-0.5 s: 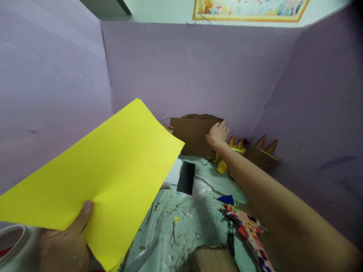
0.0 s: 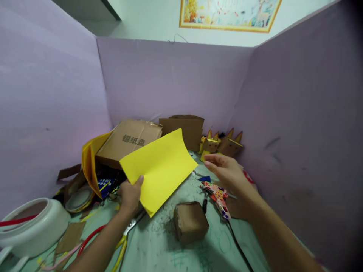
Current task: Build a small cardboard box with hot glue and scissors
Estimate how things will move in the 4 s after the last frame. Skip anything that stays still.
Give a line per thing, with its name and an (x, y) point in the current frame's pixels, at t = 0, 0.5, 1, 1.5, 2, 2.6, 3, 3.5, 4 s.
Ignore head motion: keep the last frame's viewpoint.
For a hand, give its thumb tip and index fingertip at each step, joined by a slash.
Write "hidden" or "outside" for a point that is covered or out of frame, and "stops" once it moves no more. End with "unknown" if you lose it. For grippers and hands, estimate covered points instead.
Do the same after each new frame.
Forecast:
large yellow paper sheet with notched edge: (159, 168) (184, 169) stops
large yellow paper sheet: (159, 168) (184, 169) stops
small cardboard box: (191, 221) (191, 221) (191, 221) (183, 231) (186, 241) (182, 231) (184, 237) stops
small yellow paper piece: hidden (131, 196) (131, 196) (154, 208) (187, 224) (183, 224) (183, 226) stops
thin cardboard strip: hidden hidden hidden hidden (175, 263) (175, 263) (175, 263) (180, 269) hidden
left hand: (142, 176)/(141, 174) (164, 178)/(161, 172) (116, 231)/(120, 221) (129, 197)/(130, 196) (181, 219)/(180, 223) (167, 206)/(166, 204) (158, 222)/(155, 220) outside unknown
right hand: (204, 163)/(202, 159) (211, 182)/(208, 180) (195, 240)/(189, 196) (183, 251)/(183, 197) (188, 257)/(186, 198) (192, 219)/(203, 225) (192, 221)/(204, 227) stops

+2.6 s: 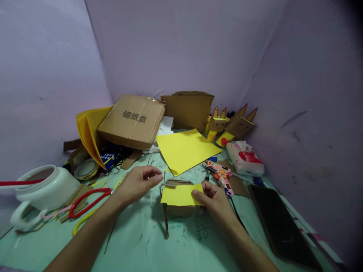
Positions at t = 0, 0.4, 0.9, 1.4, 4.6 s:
small yellow paper piece: (181, 195) (181, 196) (181, 197) (181, 198) (139, 165)
folded orange-yellow paper: (91, 133) (91, 133) (91, 133) (91, 133) (106, 135)
thin cardboard strip: (166, 221) (166, 221) (175, 229) hidden hidden
left hand: (165, 178)/(165, 176) (156, 191)/(154, 189) (162, 235)/(156, 239) unknown
right hand: (191, 191)/(201, 196) (191, 193)/(202, 198) (191, 193)/(201, 197) (192, 193)/(200, 199) (79, 122)/(74, 120)

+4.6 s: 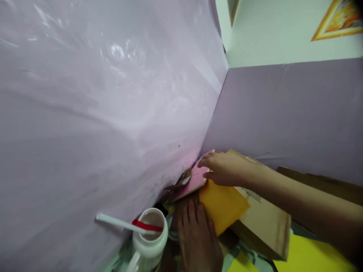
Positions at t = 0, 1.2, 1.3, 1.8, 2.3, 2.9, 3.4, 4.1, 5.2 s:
large yellow paper sheet with notched edge: (318, 257) (318, 257) (318, 257) (318, 257) (318, 257) (318, 257) outside outside outside
pink notebook: (193, 180) (193, 179) (193, 179) (197, 177) (208, 198) hidden hidden hidden hidden
folded orange-yellow paper: (222, 204) (221, 199) (220, 199) (214, 199) (234, 214) stops
left hand: (204, 221)/(202, 204) (199, 216)/(201, 205) (198, 216)/(201, 204) (200, 222)/(203, 208) outside outside outside outside outside
right hand: (204, 178)/(200, 173) (206, 156)/(189, 156) (205, 156)/(189, 155) (228, 159)/(216, 158) unknown

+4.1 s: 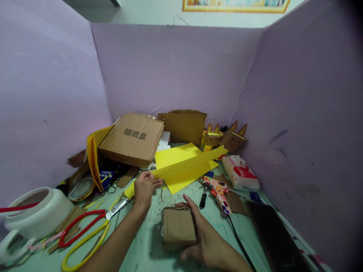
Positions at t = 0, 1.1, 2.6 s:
large yellow paper sheet with notched edge: (184, 164) (164, 221) (167, 219)
small cardboard box: (179, 228) (199, 165) (181, 161)
left hand: (155, 174)/(153, 175) (107, 232)/(109, 237) (123, 230)/(121, 221)
right hand: (179, 269)/(182, 197) (195, 178)/(204, 159) (215, 229)/(218, 213)

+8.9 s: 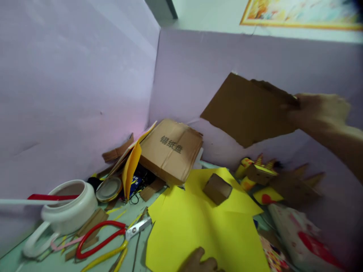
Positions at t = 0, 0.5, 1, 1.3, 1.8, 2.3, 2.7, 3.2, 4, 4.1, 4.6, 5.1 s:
flat torn cardboard sheet: (250, 110) outside outside outside outside outside outside outside outside outside outside (244, 235)
right hand: (284, 106)/(294, 108) outside outside outside outside outside outside outside outside outside outside outside

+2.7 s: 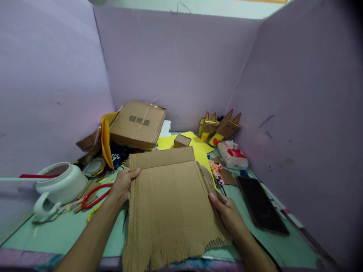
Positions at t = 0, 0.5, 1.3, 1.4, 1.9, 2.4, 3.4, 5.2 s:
flat torn cardboard sheet: (169, 206) (170, 206) (169, 202) (175, 192) (187, 174) (190, 157) (169, 187) (180, 188)
scissors with red and yellow handles: (98, 198) (98, 198) (98, 198) (98, 198) (98, 198) (109, 190) (96, 186) (124, 140)
left hand: (143, 171)/(143, 169) (143, 171)/(142, 169) (142, 169)/(144, 168) (145, 170)/(146, 169) (153, 176)/(155, 174) (122, 188)/(128, 180) (101, 169)/(116, 170) (140, 139)/(132, 134)
right hand: (208, 194)/(201, 195) (208, 193)/(201, 194) (214, 189)/(205, 192) (218, 188)/(209, 188) (219, 193)/(211, 185) (215, 176)/(214, 167) (217, 187)/(220, 178) (211, 159)/(204, 157)

